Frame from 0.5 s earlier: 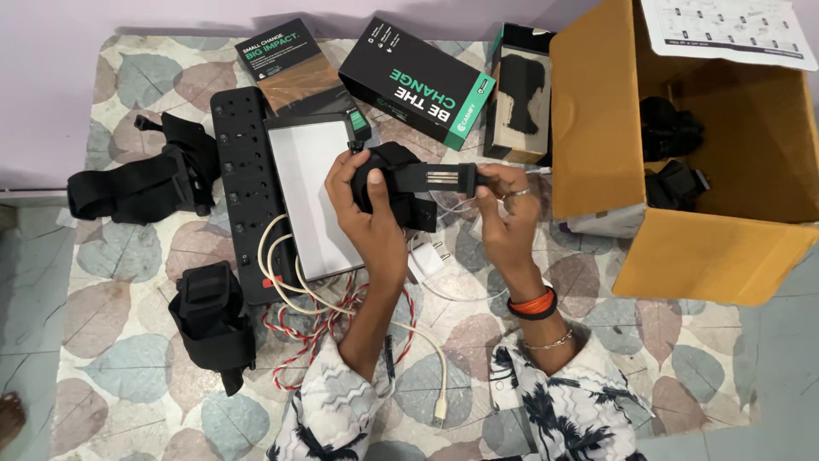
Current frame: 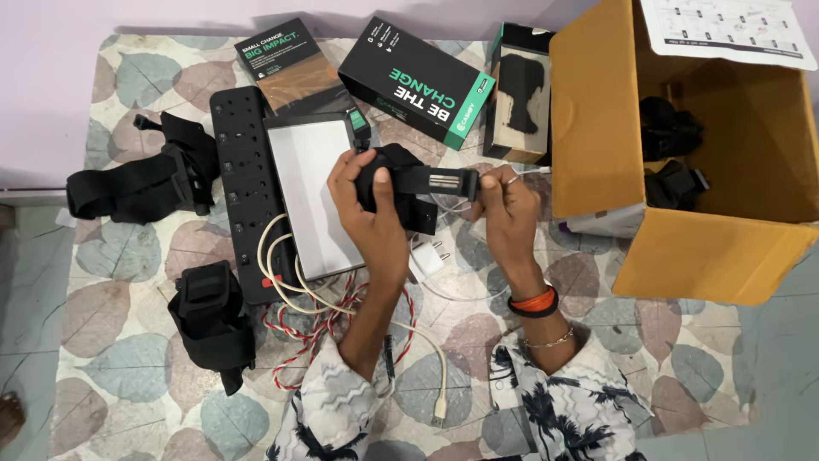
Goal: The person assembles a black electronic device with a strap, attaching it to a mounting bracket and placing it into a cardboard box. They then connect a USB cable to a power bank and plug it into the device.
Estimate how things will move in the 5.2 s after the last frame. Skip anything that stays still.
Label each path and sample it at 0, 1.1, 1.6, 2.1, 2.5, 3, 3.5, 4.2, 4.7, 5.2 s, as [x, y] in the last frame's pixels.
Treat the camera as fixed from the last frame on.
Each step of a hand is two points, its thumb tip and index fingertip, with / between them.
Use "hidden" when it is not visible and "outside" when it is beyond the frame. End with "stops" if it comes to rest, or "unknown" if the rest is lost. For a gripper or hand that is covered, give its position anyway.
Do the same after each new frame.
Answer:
left hand: [382, 171]/[372, 155] [384, 171]/[372, 159] [414, 180]/[397, 159] [387, 171]/[373, 153] [377, 171]/[364, 154] stops
right hand: [484, 176]/[477, 178] [481, 174]/[476, 169] [500, 178]/[492, 175] [484, 192]/[491, 176] [481, 189]/[485, 175] [476, 181]/[476, 170] [478, 186]/[486, 164] [475, 186]/[477, 171] stops

